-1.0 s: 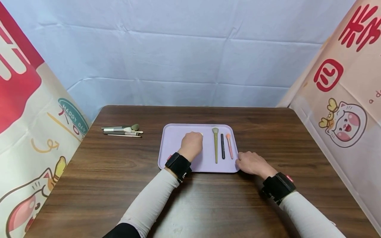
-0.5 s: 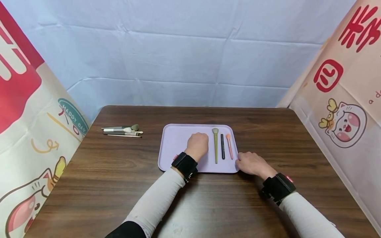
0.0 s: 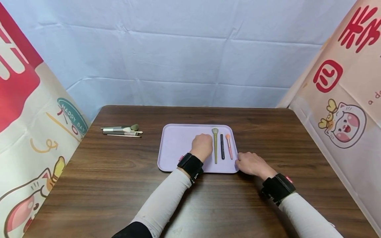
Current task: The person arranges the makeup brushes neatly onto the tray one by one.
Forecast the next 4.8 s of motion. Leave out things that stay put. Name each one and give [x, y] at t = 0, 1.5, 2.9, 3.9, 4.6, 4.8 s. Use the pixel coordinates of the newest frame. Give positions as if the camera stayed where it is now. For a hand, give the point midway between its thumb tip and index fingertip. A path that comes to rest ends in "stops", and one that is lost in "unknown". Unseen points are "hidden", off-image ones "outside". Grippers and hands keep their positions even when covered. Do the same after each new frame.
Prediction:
left hand: [212, 144] [216, 146] [188, 133] [166, 135] [150, 136] [146, 137]

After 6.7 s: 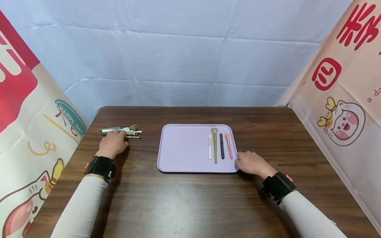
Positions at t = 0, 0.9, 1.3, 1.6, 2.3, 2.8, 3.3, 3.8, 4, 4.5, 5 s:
thin pale lilac makeup brush: [131, 137] [132, 141] [133, 139] [134, 137] [140, 138] [146, 137] [152, 137] [158, 137] [161, 136] [167, 135] [174, 135]
left hand: [131, 139] [131, 142] [132, 142] [135, 140] [140, 141] [145, 140] [150, 140] [156, 140] [160, 139] [166, 137] [171, 138]

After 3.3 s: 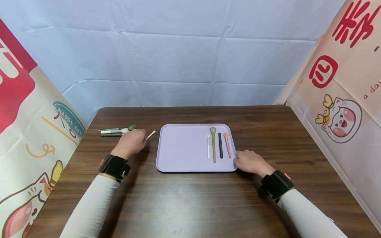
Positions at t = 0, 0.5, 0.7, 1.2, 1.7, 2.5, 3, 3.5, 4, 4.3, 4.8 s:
thin pale lilac makeup brush: [148, 137] [155, 136] [158, 135] [163, 134] [170, 134] [179, 136] [187, 136] [192, 134] [197, 133] [198, 141] [200, 153]
left hand: [149, 140] [155, 140] [158, 139] [164, 137] [169, 138] [179, 140] [187, 140] [193, 141] [199, 140] [202, 141] [204, 141]

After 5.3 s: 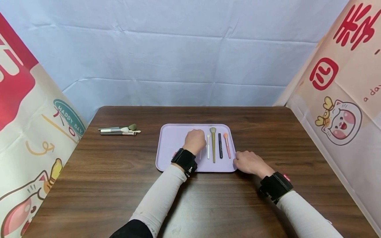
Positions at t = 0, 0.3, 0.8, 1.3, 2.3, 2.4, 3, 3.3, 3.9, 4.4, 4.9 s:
thin pale lilac makeup brush: [201, 153] [202, 152] [202, 153] [202, 151] [203, 145] stops
left hand: [206, 141] [206, 142] [207, 142] [208, 143] [203, 138] [203, 138] [196, 136] [192, 135] [184, 132] [173, 133] [163, 134]

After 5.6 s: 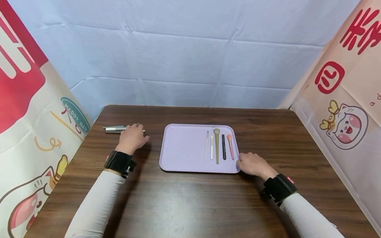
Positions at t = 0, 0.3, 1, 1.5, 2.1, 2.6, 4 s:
dark gray makeup brush with silver ferrule: [114, 132] [114, 132] [114, 132] [114, 132] [130, 131] [131, 133] [137, 129]
left hand: [149, 132] [145, 133] [134, 134] [131, 134] [128, 133] [130, 134] [138, 135]

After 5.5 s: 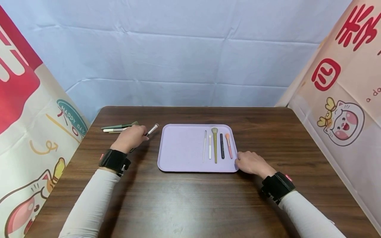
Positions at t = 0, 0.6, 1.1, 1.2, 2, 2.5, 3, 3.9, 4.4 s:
dark gray makeup brush with silver ferrule: [145, 137] [154, 136] [162, 137] [164, 137] [177, 140] [182, 141] [188, 142] [195, 143] [198, 144]
left hand: [150, 138] [159, 138] [167, 139] [168, 139] [182, 140] [188, 140] [193, 140] [200, 140] [202, 141]

